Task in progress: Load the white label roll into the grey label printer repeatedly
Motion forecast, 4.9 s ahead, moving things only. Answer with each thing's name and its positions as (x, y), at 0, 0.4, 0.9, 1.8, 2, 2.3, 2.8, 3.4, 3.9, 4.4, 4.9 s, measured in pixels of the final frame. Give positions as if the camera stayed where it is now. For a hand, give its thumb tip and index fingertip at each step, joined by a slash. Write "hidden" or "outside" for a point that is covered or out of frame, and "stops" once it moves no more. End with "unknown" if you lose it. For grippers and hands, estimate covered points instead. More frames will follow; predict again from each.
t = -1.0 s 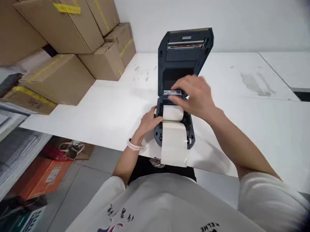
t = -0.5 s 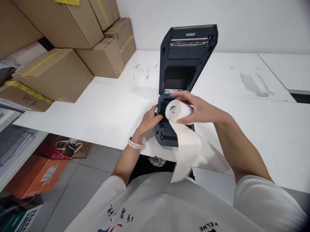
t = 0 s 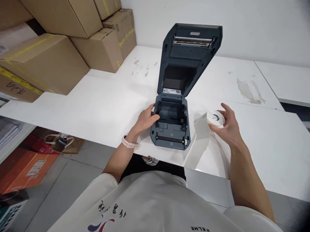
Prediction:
white label roll: (215, 121) (215, 113) (169, 110) hidden hidden hidden hidden hidden hidden (171, 112) (169, 111)
grey label printer: (173, 95) (173, 95) (171, 95) (174, 116) (174, 119) (174, 119) (175, 121) (174, 120) (176, 117) (176, 95) (174, 95)
left hand: (157, 117)/(159, 104) (157, 117)/(160, 105) (157, 117)/(159, 105) (150, 103)/(153, 100) (160, 116)/(153, 100) (163, 121)/(156, 108) (165, 154)/(161, 169) (152, 137)/(150, 123) (157, 137)/(153, 115) (161, 114)/(157, 99) (156, 115)/(158, 100)
right hand: (206, 125)/(222, 103) (203, 116)/(203, 106) (162, 119)/(162, 103) (211, 114)/(191, 110) (185, 132)/(189, 116) (182, 135)/(188, 119) (182, 135)/(189, 118) (175, 133)/(173, 129) (191, 144)/(205, 123) (191, 72)/(236, 31) (165, 115)/(163, 103)

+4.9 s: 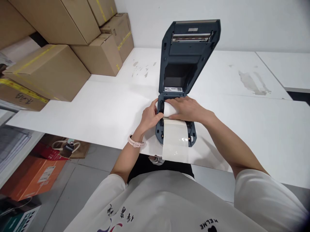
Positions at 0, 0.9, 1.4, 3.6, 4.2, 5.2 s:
white label roll: (172, 110) (214, 117) (183, 104) hidden hidden (174, 111)
grey label printer: (176, 93) (175, 93) (174, 93) (179, 116) (177, 117) (177, 100)
left hand: (160, 114)/(160, 100) (160, 115)/(160, 99) (160, 115)/(160, 99) (165, 129)/(154, 114) (164, 147)/(165, 165) (163, 106)/(159, 90)
right hand: (168, 114)/(165, 102) (203, 125)/(208, 110) (181, 117)/(182, 96) (189, 132)/(191, 119) (184, 133)/(179, 126) (200, 101)/(238, 60)

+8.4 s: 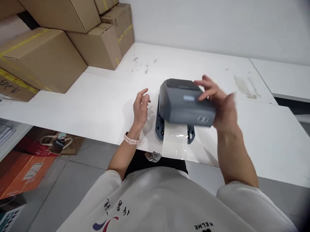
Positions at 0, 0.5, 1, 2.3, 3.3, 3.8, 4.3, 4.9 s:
white label roll: hidden hidden hidden (174, 109) (228, 109) (212, 113) (177, 105) (174, 108)
grey label printer: (180, 110) (179, 113) (178, 116) (179, 93) (175, 92) stops
right hand: (224, 96)/(193, 98) (192, 125)/(183, 111) (193, 126)/(184, 114) (210, 74)/(232, 47) (209, 120)/(216, 91) (201, 119)/(203, 110) (175, 116)/(173, 98) (224, 56)/(224, 43)

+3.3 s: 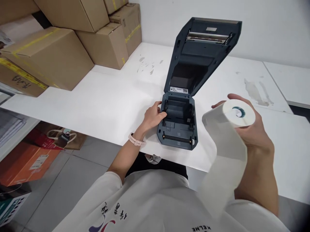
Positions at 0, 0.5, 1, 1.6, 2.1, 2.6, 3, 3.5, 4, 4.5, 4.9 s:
white label roll: (236, 116) (218, 118) (181, 108) (178, 111) (178, 111) (178, 111) (178, 111) (178, 111) (178, 111) (178, 111) (175, 110)
grey label printer: (180, 94) (180, 94) (181, 93) (180, 94) (183, 116) (181, 118) (181, 120) (182, 118) (185, 117) (184, 93) (182, 93)
left hand: (164, 114)/(164, 104) (164, 114)/(165, 104) (164, 114)/(164, 104) (163, 115)/(164, 104) (155, 98)/(157, 91) (169, 122)/(164, 103) (171, 154)/(165, 166) (157, 140)/(160, 137) (162, 138)/(161, 115) (165, 113)/(160, 96) (163, 114)/(165, 105)
right hand: (214, 126)/(224, 96) (205, 124)/(208, 114) (178, 120)/(178, 100) (236, 59)/(237, 45) (218, 104)/(196, 108) (194, 130)/(186, 119) (195, 132)/(184, 124) (184, 136)/(180, 128) (204, 144)/(212, 121) (214, 65)/(249, 30) (170, 117)/(168, 102)

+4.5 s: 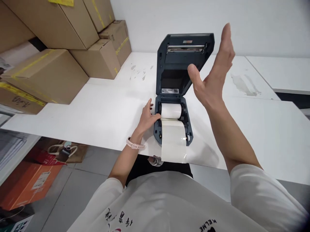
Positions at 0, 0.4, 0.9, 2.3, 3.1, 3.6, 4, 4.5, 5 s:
white label roll: (171, 111) (169, 110) (214, 114) (171, 111) stops
grey label printer: (173, 94) (173, 94) (171, 95) (171, 95) (175, 115) (173, 117) (173, 118) (175, 119) (176, 108)
left hand: (160, 115)/(154, 100) (158, 116)/(159, 107) (158, 116)/(159, 107) (157, 116)/(158, 107) (174, 118)/(171, 97) (156, 141)/(155, 135) (174, 150)/(169, 165) (157, 138)/(153, 122) (154, 111)/(150, 95)
right hand: (191, 68)/(213, 37) (165, 118)/(162, 104) (205, 122)/(205, 103) (196, 63)/(198, 55) (185, 120)/(177, 104) (185, 123)/(176, 115) (184, 125)/(174, 126) (185, 139)/(187, 124) (199, 118)/(216, 90)

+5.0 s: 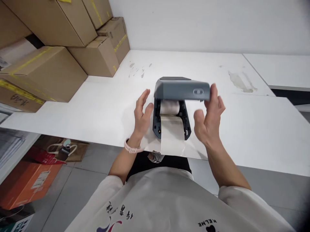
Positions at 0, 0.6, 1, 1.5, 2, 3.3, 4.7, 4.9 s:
white label roll: (170, 108) (170, 108) (184, 105) (205, 109) (193, 100) (170, 109) hidden hidden
grey label printer: (174, 103) (171, 91) (170, 92) (170, 92) (169, 93) (168, 94) (172, 107) (170, 111)
left hand: (153, 106)/(149, 91) (157, 112)/(156, 101) (157, 112)/(156, 100) (157, 113)/(158, 101) (158, 113)/(157, 101) (158, 113)/(157, 102) (182, 111)/(179, 116) (171, 134)/(171, 146)
right hand: (196, 112)/(211, 84) (165, 95)/(164, 88) (181, 117)/(175, 94) (196, 118)/(204, 99) (179, 116)/(181, 95) (192, 39)/(190, 22) (167, 116)/(159, 106) (178, 115)/(171, 103)

